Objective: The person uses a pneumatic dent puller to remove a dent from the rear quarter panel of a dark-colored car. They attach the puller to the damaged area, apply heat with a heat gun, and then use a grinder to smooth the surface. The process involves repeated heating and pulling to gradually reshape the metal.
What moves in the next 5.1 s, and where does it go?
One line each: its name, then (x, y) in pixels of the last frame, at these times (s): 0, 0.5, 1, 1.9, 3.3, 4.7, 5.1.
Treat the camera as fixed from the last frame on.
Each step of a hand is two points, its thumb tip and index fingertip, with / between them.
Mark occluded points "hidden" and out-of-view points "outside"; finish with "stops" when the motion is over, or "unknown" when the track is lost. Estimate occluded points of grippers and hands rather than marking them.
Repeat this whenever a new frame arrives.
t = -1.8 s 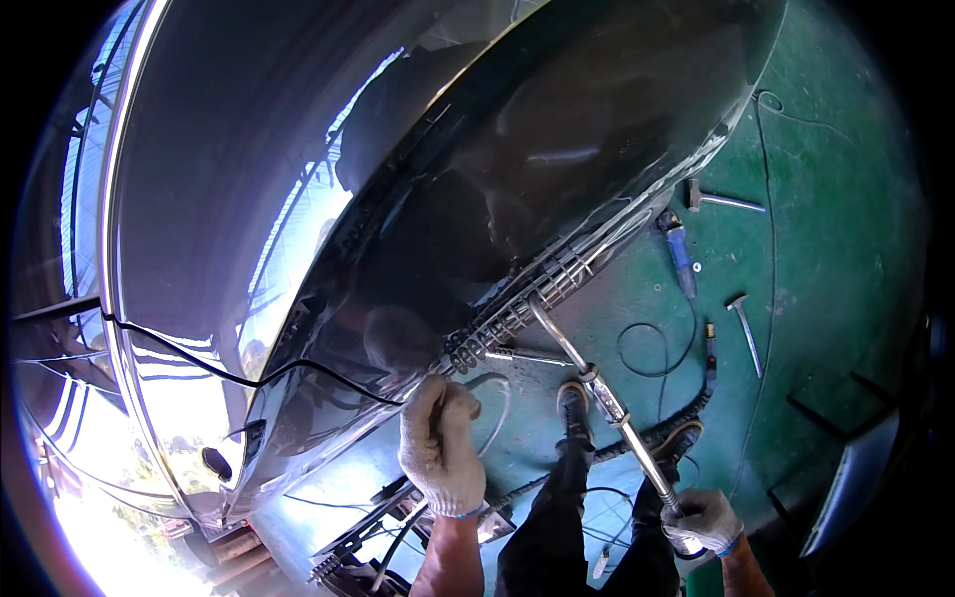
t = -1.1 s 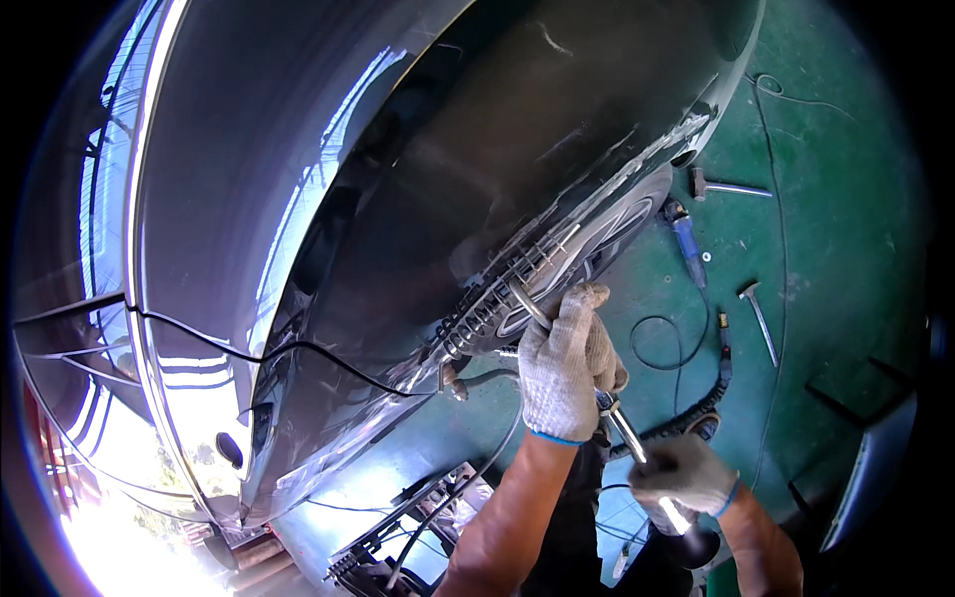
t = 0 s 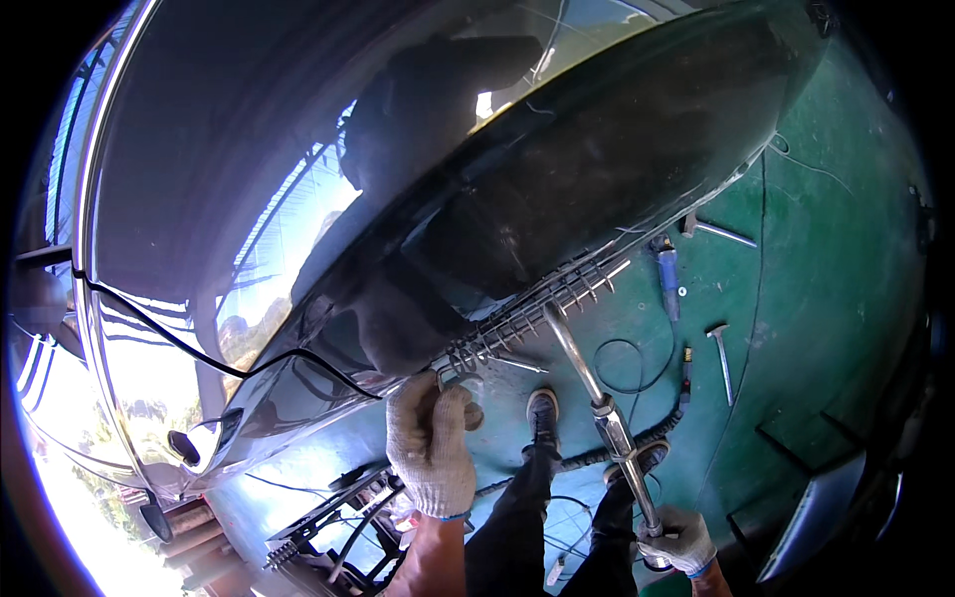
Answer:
steel slide hammer with hook: (613, 430) (606, 402) (621, 427) (624, 403) (594, 446) (605, 424) (621, 418)
left hand: (449, 394)/(438, 376) (443, 402)/(434, 385) (621, 314)/(638, 324) (455, 407)/(418, 386) (561, 341)/(588, 345) (456, 387)/(459, 372) (456, 385)/(463, 372)
right hand: (642, 542)/(648, 534) (646, 537)/(652, 532) (635, 538)/(641, 531) (655, 528)/(661, 525) (627, 546)/(632, 541) (638, 543)/(640, 535) (643, 541)/(649, 532)

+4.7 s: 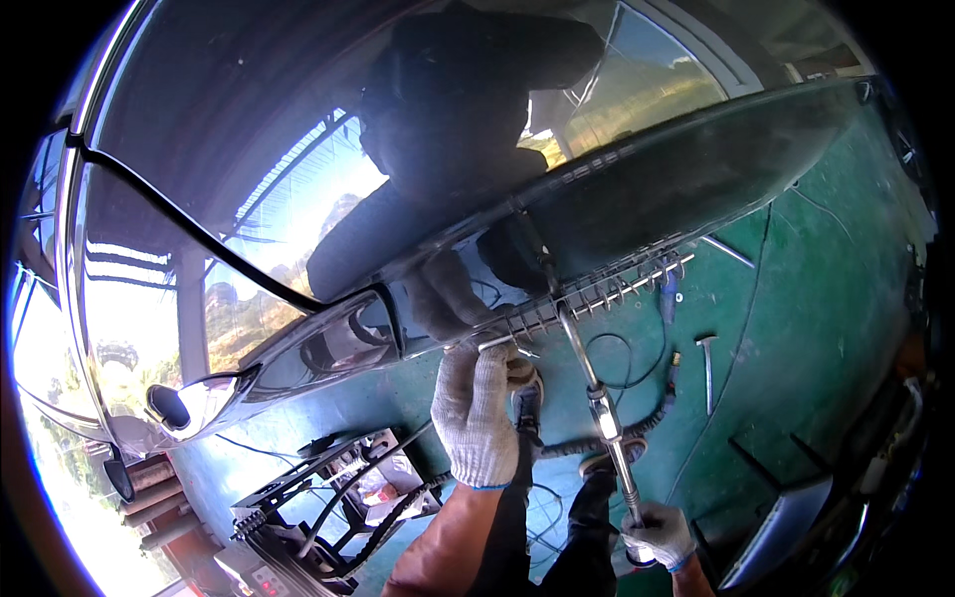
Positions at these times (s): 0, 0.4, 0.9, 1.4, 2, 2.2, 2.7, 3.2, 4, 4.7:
steel slide hammer with hook: (604, 413) (622, 409) (613, 414) (609, 430) (626, 410) (641, 430) (589, 430) (575, 422) (576, 451) (561, 430)
left hand: (490, 358)/(491, 342) (492, 355)/(497, 343) (619, 350)/(622, 338) (622, 318)/(633, 332) (501, 354)/(506, 339) (497, 352)/(506, 342) (491, 355)/(499, 341) (487, 353)/(499, 343) (556, 345)/(585, 358) (464, 356)/(485, 347)
right hand: (628, 534)/(631, 526) (635, 532)/(640, 524) (628, 535)/(630, 531) (619, 533)/(622, 529) (642, 533)/(647, 526) (643, 535)/(647, 528) (620, 540)/(628, 536) (609, 539)/(616, 533) (585, 521)/(595, 515) (609, 541)/(618, 534)

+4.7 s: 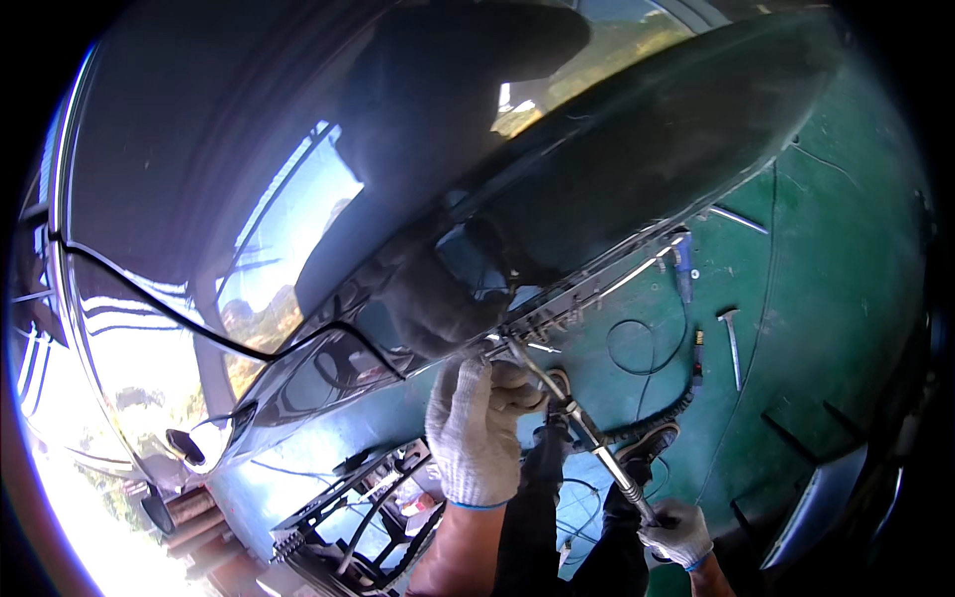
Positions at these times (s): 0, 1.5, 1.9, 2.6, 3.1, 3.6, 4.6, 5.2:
steel slide hammer with hook: (585, 427) hidden hidden (714, 422) stops
thin L-shaped metal rod: (589, 303) (632, 204) (614, 201) (541, 204) (497, 386) (611, 341) hidden hidden
bunch of metal pull washers: (575, 309) (575, 309) (575, 309) (575, 309) (575, 309) (575, 309) (616, 406) (595, 385)
left hand: (466, 369)/(488, 357) (485, 346)/(467, 340) (449, 343)/(433, 343) (326, 397)/(327, 392) (431, 438)/(436, 431) (580, 346)/(574, 350) (590, 351)/(604, 353) (581, 324)/(595, 321)
right hand: (641, 536)/(651, 527) (721, 274)/(705, 260) (665, 237)/(613, 253) (577, 210)/(524, 249) (607, 304)/(610, 304) (640, 328)/(640, 326) (659, 363)/(652, 341) (712, 222)/(708, 220)

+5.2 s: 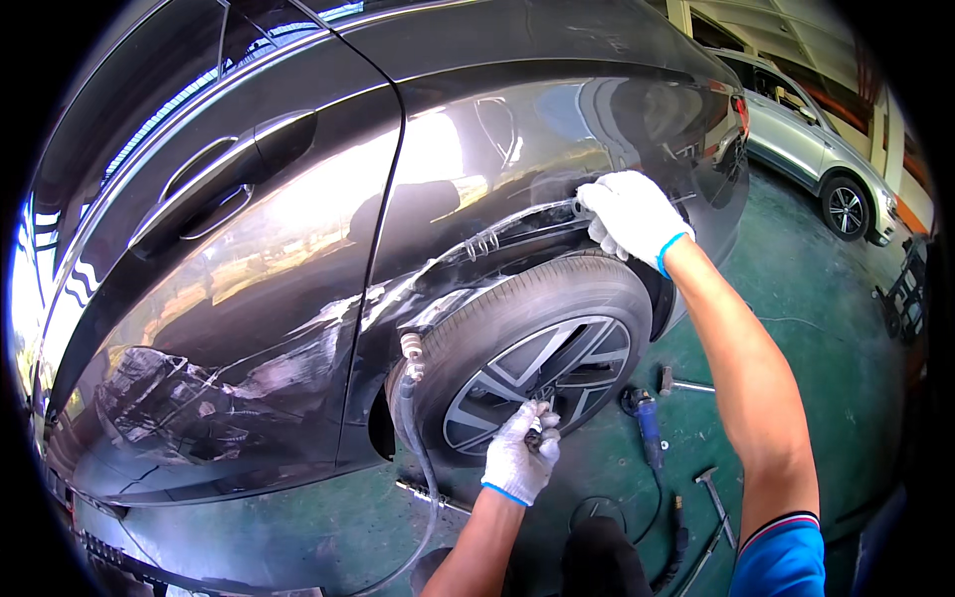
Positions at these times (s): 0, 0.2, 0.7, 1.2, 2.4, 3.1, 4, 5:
bunch of metal pull washers: (539, 422) (543, 426) (544, 430) (549, 433) (532, 427) (526, 425) (528, 427) (499, 425)
left hand: (529, 403)/(544, 406) (537, 403)/(551, 408) (543, 401)/(559, 407) (522, 397)/(545, 396) (519, 397)/(545, 401) (503, 395)/(531, 399) (511, 395)/(539, 400) (493, 393)/(523, 396)
right hand: (586, 194)/(596, 216) (591, 193)/(590, 217) (593, 196)/(604, 196) (555, 404)/(563, 391) (576, 217)/(575, 231) (489, 236)/(484, 261) (495, 236)/(496, 255) (518, 301)/(534, 298)

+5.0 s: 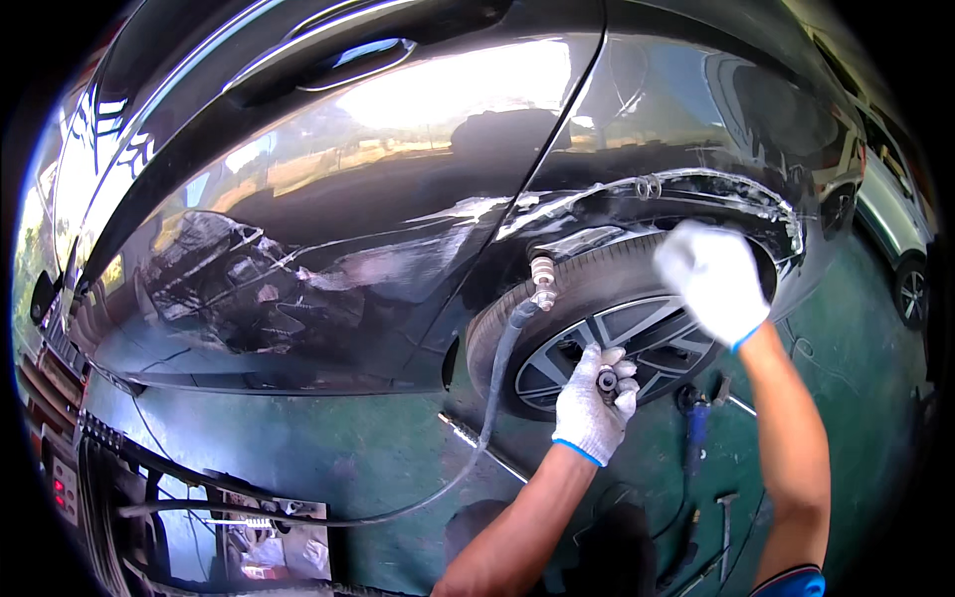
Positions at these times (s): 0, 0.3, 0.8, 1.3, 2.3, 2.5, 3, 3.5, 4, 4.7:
bunch of metal pull washers: (606, 382) (610, 393) (617, 387) (622, 387) (601, 387) (604, 387) (602, 388) (610, 396) (604, 425) (633, 489)
left hand: (589, 347)/(619, 358) (589, 347)/(608, 351) (605, 349)/(631, 361) (610, 350)/(636, 363) (581, 347)/(609, 359) (588, 348)/(615, 361) (576, 353)/(605, 357) (600, 364)/(617, 363) (615, 388)/(620, 392) (634, 483)/(640, 486)
right hand: (659, 258)/(670, 261) (616, 349)/(627, 338) (651, 171)/(647, 205) (649, 183)/(665, 185) (617, 177)/(617, 199) (627, 173)/(615, 202) (611, 320)/(615, 329) (691, 389)/(687, 379) (721, 526)/(714, 540) (692, 539)/(684, 540)

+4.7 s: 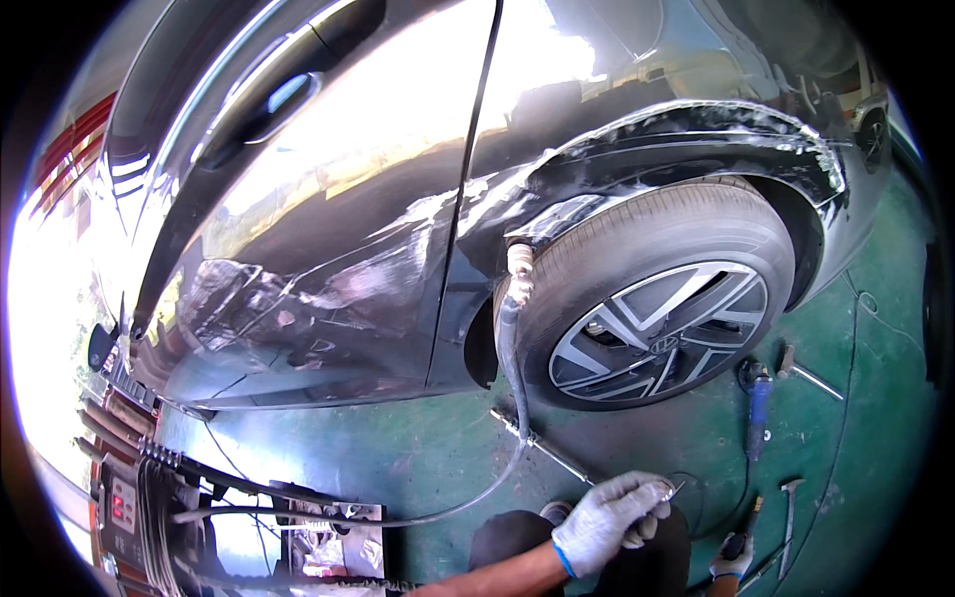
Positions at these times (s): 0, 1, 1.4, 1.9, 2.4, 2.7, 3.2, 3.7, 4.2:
bunch of metal pull washers: (662, 494) hidden hidden hidden hidden (567, 215) (573, 198) hidden hidden
gray spot-welding gun with brass tip: (737, 543) outside (691, 545) (632, 589) outside (685, 511) (671, 384) (621, 366) (596, 368)
left hand: (662, 488)/(673, 490) (536, 492)/(554, 492) (578, 243)/(590, 239) (678, 237)/(675, 221) (536, 262)/(551, 274) (552, 208)/(581, 210) (555, 199)/(584, 191) (555, 206)/(584, 204) (554, 207)/(578, 203)
right hand: (755, 533)/(748, 533) outside/(721, 572) outside/(641, 532) outside/(598, 571) outside/(622, 589) (597, 547)/(644, 490) (560, 418)/(653, 370) (549, 381)/(629, 328) (546, 376)/(630, 303)

